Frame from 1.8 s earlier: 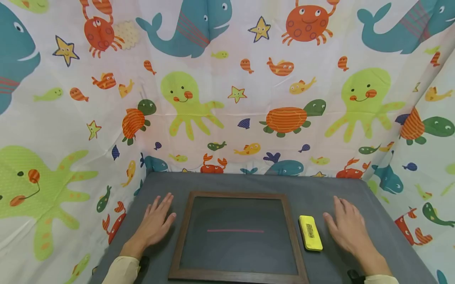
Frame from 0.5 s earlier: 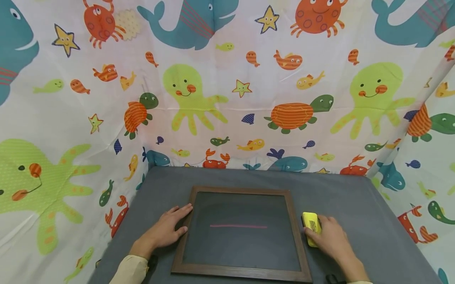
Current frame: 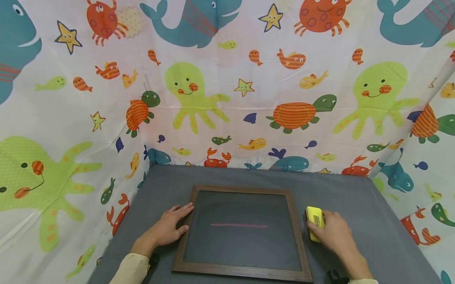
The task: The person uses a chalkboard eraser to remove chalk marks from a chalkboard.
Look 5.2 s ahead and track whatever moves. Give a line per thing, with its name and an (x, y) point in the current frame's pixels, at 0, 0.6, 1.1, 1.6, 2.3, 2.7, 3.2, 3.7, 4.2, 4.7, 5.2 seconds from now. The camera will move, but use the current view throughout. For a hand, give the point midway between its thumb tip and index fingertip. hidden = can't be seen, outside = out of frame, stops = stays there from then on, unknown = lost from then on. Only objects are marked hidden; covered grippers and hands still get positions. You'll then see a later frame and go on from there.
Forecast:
yellow chalkboard eraser: (316, 223) (297, 217) (281, 223) (277, 226) (268, 225) (253, 223) (232, 222) (214, 221) (210, 221) (211, 221) (224, 222)
right hand: (316, 217) (297, 211) (280, 218) (277, 224) (267, 223) (253, 221) (232, 220) (214, 217) (210, 218) (212, 218) (223, 219)

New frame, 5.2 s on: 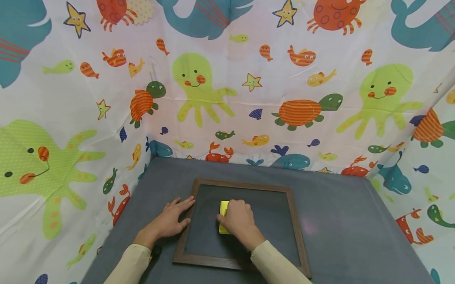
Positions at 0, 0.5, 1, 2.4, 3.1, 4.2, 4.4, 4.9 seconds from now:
yellow chalkboard eraser: (226, 217) (247, 218) (268, 219) (268, 219) (244, 215) (213, 212) (212, 213) (210, 220)
right hand: (226, 214) (247, 214) (269, 215) (268, 215) (244, 212) (217, 210) (214, 211) (212, 219)

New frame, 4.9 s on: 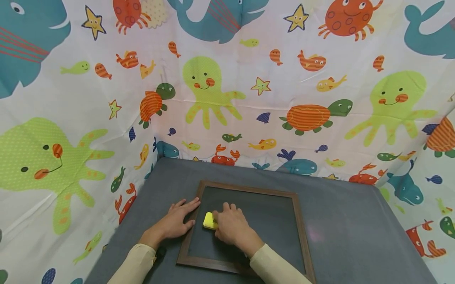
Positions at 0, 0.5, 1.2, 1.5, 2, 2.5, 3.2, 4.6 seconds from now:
yellow chalkboard eraser: (215, 222) (216, 229) (219, 220) (227, 206) (258, 193) (300, 196) (320, 223) (320, 234)
right hand: (217, 222) (217, 228) (220, 218) (228, 206) (257, 189) (298, 192) (319, 218) (322, 217)

